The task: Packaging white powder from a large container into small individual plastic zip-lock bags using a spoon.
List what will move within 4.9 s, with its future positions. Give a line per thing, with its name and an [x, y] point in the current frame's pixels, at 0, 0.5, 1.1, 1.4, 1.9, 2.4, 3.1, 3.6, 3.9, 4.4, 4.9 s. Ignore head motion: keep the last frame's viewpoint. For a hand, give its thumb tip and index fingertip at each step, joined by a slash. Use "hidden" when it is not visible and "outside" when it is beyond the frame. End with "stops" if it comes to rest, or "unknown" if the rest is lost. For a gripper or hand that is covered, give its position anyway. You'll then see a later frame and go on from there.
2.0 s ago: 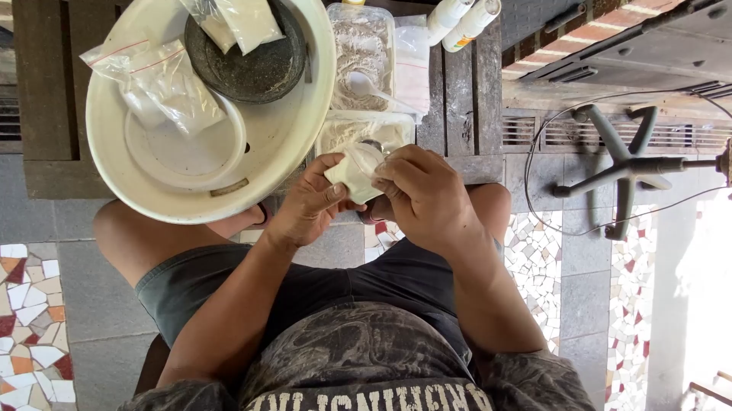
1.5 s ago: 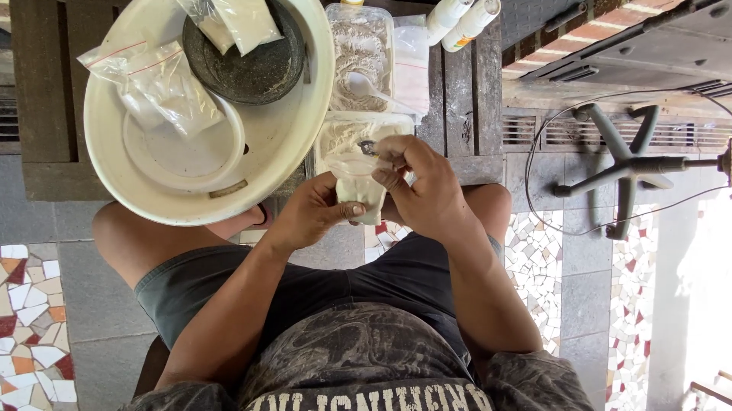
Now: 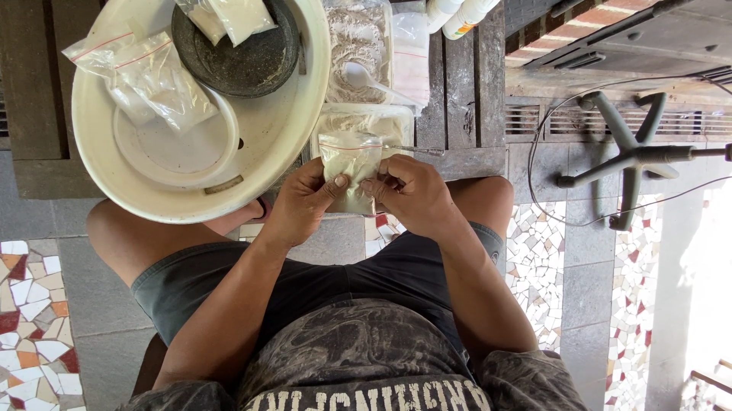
zip-lock bag of white powder: [350, 170] [350, 169] [335, 166] [320, 148] [280, 112] [269, 117] [255, 108] [246, 57] [252, 38] [253, 21] [251, 9]
metal spoon: [409, 148] [381, 137] [387, 141] [390, 144] [396, 147] stops
left hand: [349, 174]/[351, 174] [369, 192]/[361, 171] [351, 191]/[344, 173] [340, 172]/[330, 146] [286, 141]/[280, 128] [293, 144]/[282, 119] [275, 134]/[265, 109] [233, 105]/[215, 78] [239, 109]/[226, 81] [173, 103]/[181, 107] [185, 124]/[163, 120]
right hand: [363, 186]/[372, 185] [363, 175]/[375, 153] [332, 145]/[334, 135] [304, 120]/[315, 118] [265, 82]/[271, 78] [266, 97]/[264, 99] [247, 87]/[251, 90] [241, 21]/[239, 23] [255, 6]/[247, 10] outside [176, 59]/[148, 47]

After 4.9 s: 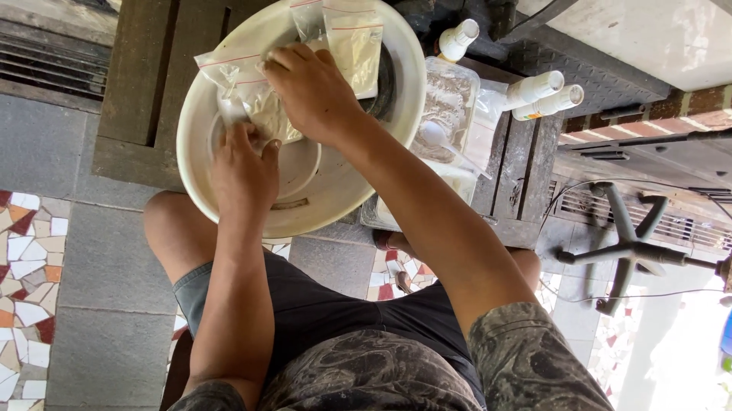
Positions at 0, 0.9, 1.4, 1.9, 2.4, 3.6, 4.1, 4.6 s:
zip-lock bag of white powder: [269, 108] [284, 127] [338, 158] [303, 133] [279, 104] [290, 101] stops
left hand: [274, 142]/[257, 133] [317, 156]/[260, 102] [353, 176]/[332, 127] [317, 160]/[286, 111] [279, 135]/[261, 120] [398, 255]/[406, 240] [381, 241]/[381, 238] [384, 251]/[387, 252]
right hand: [289, 84]/[267, 68] [286, 117]/[290, 116] [347, 205]/[360, 165] [322, 135]/[298, 106] [312, 80]/[290, 79] [511, 156]/[510, 142] [477, 139]/[482, 116] [540, 146]/[542, 144]

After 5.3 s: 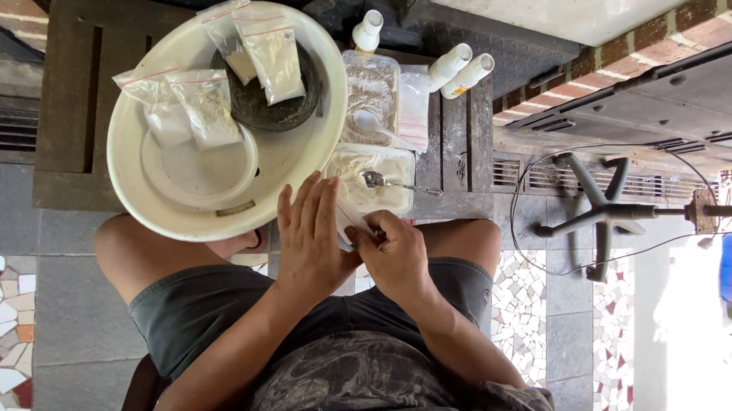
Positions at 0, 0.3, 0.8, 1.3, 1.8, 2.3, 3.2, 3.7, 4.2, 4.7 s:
small clear zip-lock bag: [350, 223] [355, 221] [347, 223] [341, 223] [341, 222] [346, 227] [355, 234] [355, 245] [344, 230] [331, 219]
left hand: [364, 229]/[338, 182] [350, 234]/[348, 187] [354, 233]/[340, 189] [360, 229]/[335, 189] [343, 232]/[336, 187] [347, 233]/[355, 187] [357, 246]/[356, 215] [356, 238]/[361, 226] [352, 226]/[345, 208] [348, 219]/[335, 192]
right hand: [353, 229]/[360, 226] [351, 236]/[362, 211] [356, 230]/[361, 218] [355, 224]/[352, 215] [349, 231]/[352, 224] [345, 235]/[346, 237] [344, 263]/[347, 248] [343, 287]/[352, 269] [390, 221]/[397, 209] [417, 195]/[436, 181]

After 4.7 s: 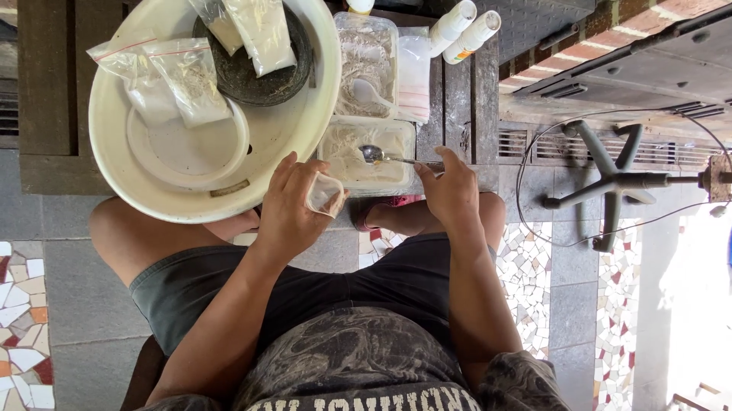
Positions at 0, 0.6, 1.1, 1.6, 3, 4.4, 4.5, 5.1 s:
small clear zip-lock bag: [326, 195] [325, 194] [332, 197] [333, 198] [343, 201] [349, 175] [346, 178] [333, 137]
metal spoon: [395, 159] [387, 150] [391, 155] [393, 155] [413, 149] stops
left hand: [343, 194]/[329, 166] [341, 193]/[326, 164] [347, 197]/[334, 167] [348, 199]/[335, 170] [372, 214]/[341, 174] [376, 184]/[349, 146] [374, 187]/[346, 147] [353, 141]/[334, 105]
right hand: [417, 167]/[437, 152] [396, 150]/[394, 148] [404, 151]/[401, 151] [405, 155]/[403, 153] [428, 141]/[424, 140] [420, 142]/[418, 143] [425, 145]/[426, 149] [407, 97]/[407, 94]

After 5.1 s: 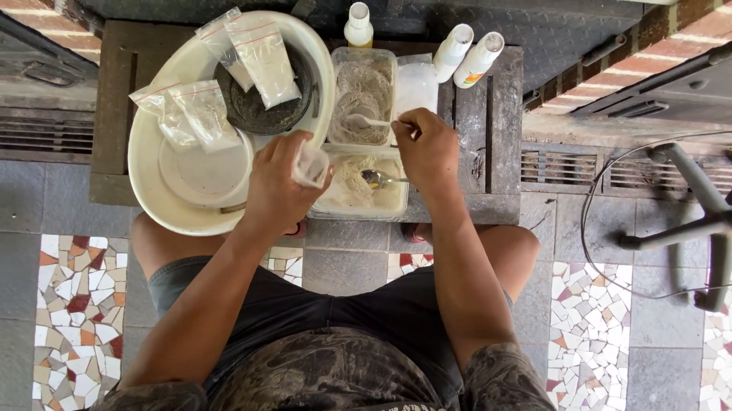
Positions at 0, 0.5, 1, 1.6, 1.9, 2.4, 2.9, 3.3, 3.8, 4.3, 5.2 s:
small clear zip-lock bag: [310, 164] [337, 114] [349, 115] stops
white plastic spoon: [369, 122] [383, 108] [389, 107] [391, 107] [400, 103] [389, 109] [391, 112] [403, 107] [371, 120] [392, 107] [396, 106]
left hand: [332, 168]/[311, 135] [344, 119]/[331, 83] [355, 126]/[343, 94] [354, 135]/[339, 97] stops
right hand: [399, 125]/[400, 122] [406, 110]/[400, 107] [412, 109]/[406, 107] [426, 108]/[415, 106] [456, 104]/[440, 102] [430, 111]/[418, 111] [418, 113]/[413, 112] [442, 106]/[431, 105] [395, 122]/[383, 126] [414, 116]/[408, 111] [448, 108]/[434, 106]

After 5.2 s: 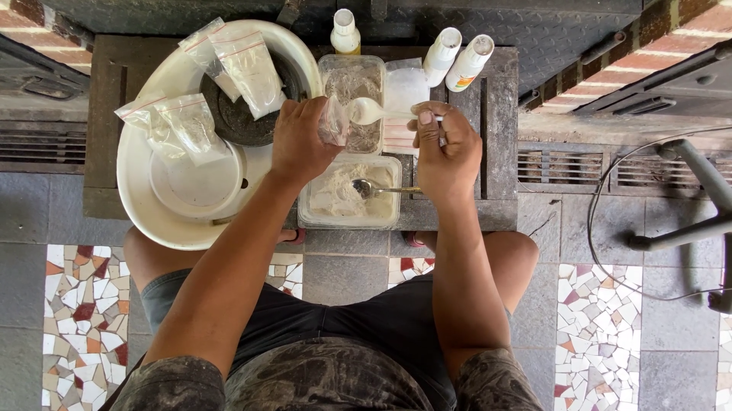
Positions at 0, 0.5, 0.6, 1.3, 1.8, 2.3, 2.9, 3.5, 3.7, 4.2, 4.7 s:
white plastic spoon: [379, 112] [388, 118] [390, 123] [384, 122] [361, 121] [387, 94] [376, 111] [380, 110] [371, 116] [382, 102] [371, 112]
right hand: [431, 114]/[416, 112] [431, 115]/[418, 115] [423, 116]/[410, 117] [412, 115]/[403, 116] [406, 120]/[391, 119] [413, 112]/[401, 109] [394, 117]/[391, 112] [438, 109]/[419, 108] [420, 114]/[405, 115] [431, 111]/[414, 112] [391, 124]/[379, 125]

